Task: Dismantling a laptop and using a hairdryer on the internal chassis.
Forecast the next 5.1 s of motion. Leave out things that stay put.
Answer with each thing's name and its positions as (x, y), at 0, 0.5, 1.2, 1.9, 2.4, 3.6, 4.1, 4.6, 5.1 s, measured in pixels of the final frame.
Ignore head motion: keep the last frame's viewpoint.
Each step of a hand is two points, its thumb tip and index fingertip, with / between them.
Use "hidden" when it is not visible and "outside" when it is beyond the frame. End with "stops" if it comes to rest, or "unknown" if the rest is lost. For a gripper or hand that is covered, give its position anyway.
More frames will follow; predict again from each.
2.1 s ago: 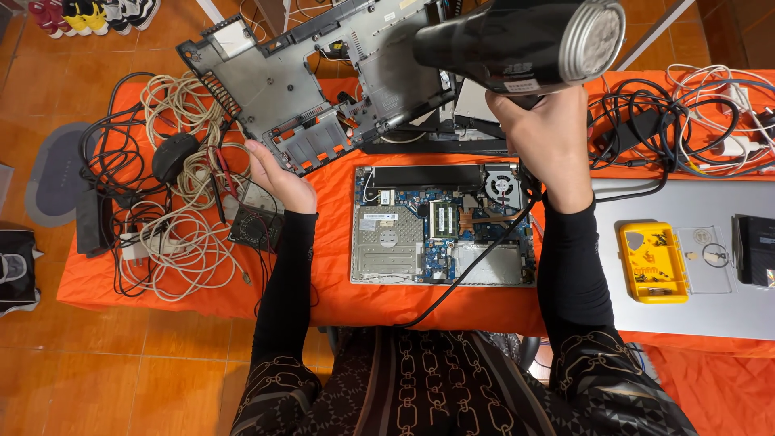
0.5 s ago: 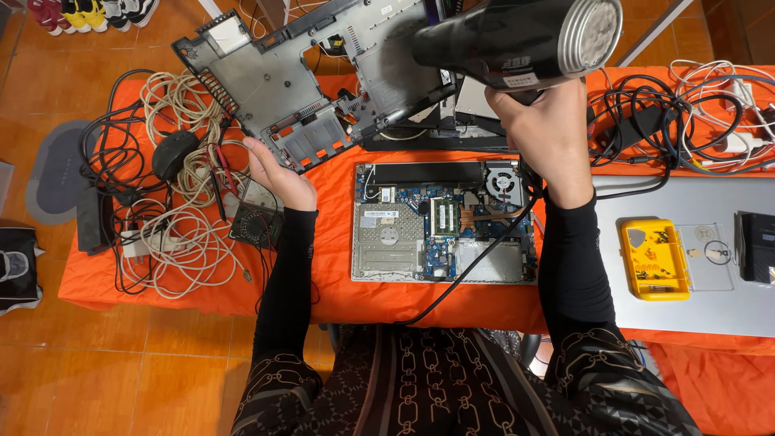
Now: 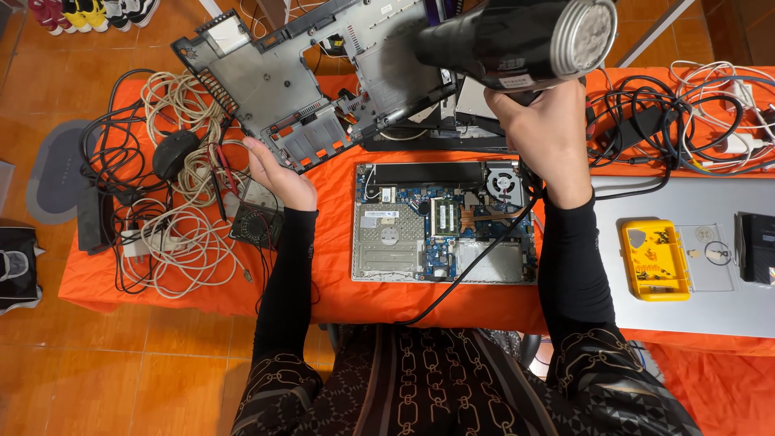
black and silver hairdryer: (515, 40) (514, 42) (512, 43) (499, 46) (496, 48) (474, 58) (413, 107) (418, 104) (434, 92)
gray and black laptop bottom chassis: (317, 70) (318, 70) (318, 71) (296, 70) (290, 72) (298, 75) (317, 74) (340, 78) (360, 84)
left hand: (248, 146)/(275, 140) (247, 145)/(274, 138) (246, 145)/(274, 138) (232, 149)/(253, 132) (228, 150)/(247, 133) (238, 152)/(254, 132) (252, 152)/(269, 132) (272, 149)/(299, 158) (285, 149)/(306, 166)
right hand: (492, 91)/(496, 84) (491, 90)/(494, 86) (488, 89)/(493, 90) (480, 94)/(484, 92) (482, 95)/(484, 91) (466, 109)/(467, 91) (423, 151)/(416, 127) (423, 148)/(418, 123) (427, 138)/(426, 119)

